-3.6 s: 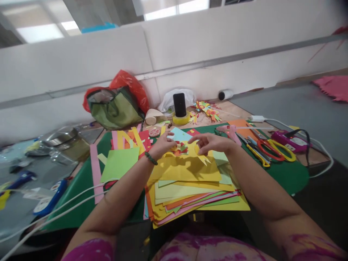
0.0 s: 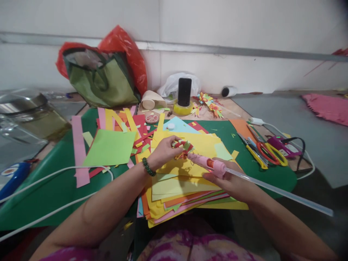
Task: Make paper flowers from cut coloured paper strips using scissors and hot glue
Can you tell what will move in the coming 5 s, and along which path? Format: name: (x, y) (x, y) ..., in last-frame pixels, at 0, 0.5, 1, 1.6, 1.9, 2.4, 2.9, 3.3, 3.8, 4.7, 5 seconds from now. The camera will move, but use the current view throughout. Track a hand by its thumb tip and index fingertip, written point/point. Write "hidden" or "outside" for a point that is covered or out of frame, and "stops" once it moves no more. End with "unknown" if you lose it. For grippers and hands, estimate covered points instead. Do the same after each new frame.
multicoloured paper flower ring: (183, 148) (182, 147) (181, 143) (178, 141) (179, 144) (179, 145) (180, 145) (182, 147) stops
pink hot glue gun: (210, 165) (237, 149) (235, 127) (231, 132) stops
left hand: (185, 149)/(184, 145) (185, 149)/(184, 144) (187, 144)/(183, 138) (184, 142)/(178, 138) (184, 145)/(180, 141) (183, 146)/(180, 143) (184, 147)/(181, 145) (188, 149)/(183, 145) (189, 150)/(184, 146) stops
right hand: (203, 171)/(201, 167) (223, 154)/(215, 145) (225, 130)/(233, 141) (195, 155)/(200, 155) (196, 158)/(196, 148) (196, 160)/(196, 155) (195, 153)/(195, 157) (190, 154)/(194, 139) stops

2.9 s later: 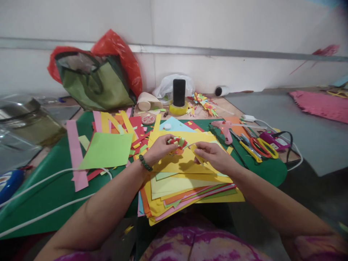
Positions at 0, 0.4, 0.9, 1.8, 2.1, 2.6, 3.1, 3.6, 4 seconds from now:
small forked yellow paper strip: (195, 152) (189, 153) (190, 157) hidden hidden hidden hidden hidden (190, 156)
left hand: (181, 146)/(178, 144) (185, 147)/(180, 144) (186, 148)/(181, 144) (187, 150)/(183, 144) (186, 150)/(183, 144) (185, 151)/(184, 144) (185, 152)/(184, 144) (185, 152)/(185, 146) (185, 153)/(186, 147)
right hand: (191, 150)/(192, 154) (187, 152)/(190, 137) (186, 151)/(191, 136) (186, 150)/(191, 137) stops

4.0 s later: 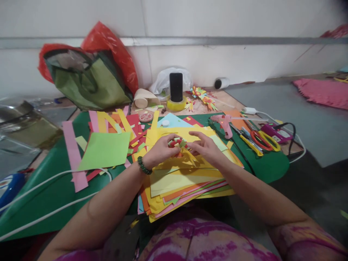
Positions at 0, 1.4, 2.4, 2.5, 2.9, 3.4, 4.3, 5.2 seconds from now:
multicoloured paper flower ring: (177, 145) (180, 149) stops
small forked yellow paper strip: (188, 154) (189, 165) (192, 166) (192, 166) (192, 166) (191, 165) (195, 162) (192, 157)
left hand: (183, 150)/(184, 144) (179, 156)/(184, 148) (179, 157)/(186, 149) (179, 156)/(186, 149) (179, 157)/(186, 149) (180, 157)/(187, 149) (185, 155)/(189, 141) (179, 154)/(186, 138)
right hand: (185, 144)/(187, 135) (185, 160)/(182, 143) (184, 160)/(183, 143) (185, 159)/(184, 142) (185, 160)/(183, 143) (184, 160)/(182, 145) (182, 153)/(184, 137) (201, 138)/(201, 128)

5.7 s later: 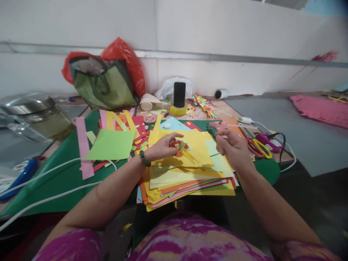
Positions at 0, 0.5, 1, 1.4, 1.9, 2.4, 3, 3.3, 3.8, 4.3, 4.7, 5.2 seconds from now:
multicoloured paper flower ring: (178, 146) (182, 149) (181, 149) (183, 150) (187, 139) (187, 139) (187, 139) (183, 139) (180, 139) (179, 141) (179, 140) (176, 139)
small forked yellow paper strip: (188, 155) (192, 161) (191, 159) (196, 161) (197, 145) (197, 145) (197, 145) (193, 145) hidden hidden hidden (185, 134)
left hand: (177, 151)/(184, 138) (180, 154)/(187, 140) (180, 153)/(185, 137) (186, 153)/(187, 137) (176, 130)/(176, 128) (170, 125)/(168, 125) (177, 135)/(176, 133) (178, 137)/(177, 135) (177, 138)/(176, 134) (178, 138)/(176, 134) (182, 140)/(177, 134) (180, 138)/(181, 137)
right hand: (212, 137)/(215, 136) (181, 154)/(181, 140) (195, 138)/(198, 128) (190, 151)/(185, 137) (194, 134)/(196, 124) (240, 155)/(237, 149) (199, 141)/(199, 134) (190, 142)/(191, 131) (184, 137)/(185, 129) (182, 138)/(182, 129) (182, 137)/(179, 129) (183, 140)/(183, 131)

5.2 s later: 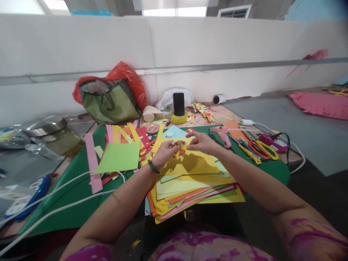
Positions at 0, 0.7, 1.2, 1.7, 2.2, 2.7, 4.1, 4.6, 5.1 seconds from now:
multicoloured paper flower ring: (179, 147) (180, 147) (182, 146) (186, 146) (190, 149) stops
small forked yellow paper strip: (188, 141) (190, 141) (188, 139) (195, 149) (197, 158) stops
left hand: (183, 146)/(184, 145) (182, 146)/(182, 143) (183, 147)/(181, 148) (182, 144)/(180, 141) (169, 135)/(167, 133) (200, 174)/(203, 168) (205, 234)/(196, 208) (115, 166)/(104, 166) (126, 166)/(128, 168)
right hand: (186, 148)/(186, 138) (186, 147)/(185, 138) (183, 149)/(182, 138) (191, 144)/(188, 137) (204, 142)/(202, 134) (246, 196)/(243, 189) (244, 232)/(235, 215) (241, 225)/(234, 209) unknown

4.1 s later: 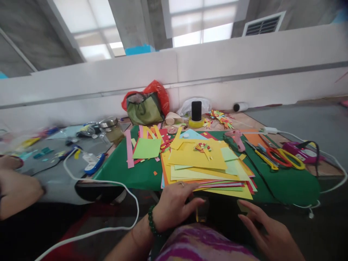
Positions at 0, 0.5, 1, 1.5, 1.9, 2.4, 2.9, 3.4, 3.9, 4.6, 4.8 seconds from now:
lime green paper square: (147, 149) (147, 149) (147, 145) (132, 129) (141, 132) (154, 146) (154, 146) (154, 146) (152, 141) (152, 133) (152, 133)
wide pink paper strip: (129, 148) (129, 148) (129, 148) (129, 148) (129, 148) (132, 147) (133, 136) (136, 145) (132, 151) hidden hidden
long red paper strip: (139, 161) (139, 161) (139, 161) (139, 161) (139, 161) (139, 161) (139, 161) (139, 161) (148, 156) (157, 150) (155, 152)
left hand: (203, 201)/(200, 186) (144, 150)/(137, 150) (151, 153)/(152, 156) (120, 140)/(122, 137) (146, 142)/(148, 141) (135, 141)/(132, 138) (137, 137)/(132, 139) (139, 135)/(134, 129) (161, 146)/(162, 146) (150, 150)/(154, 148) (148, 148)/(150, 149)

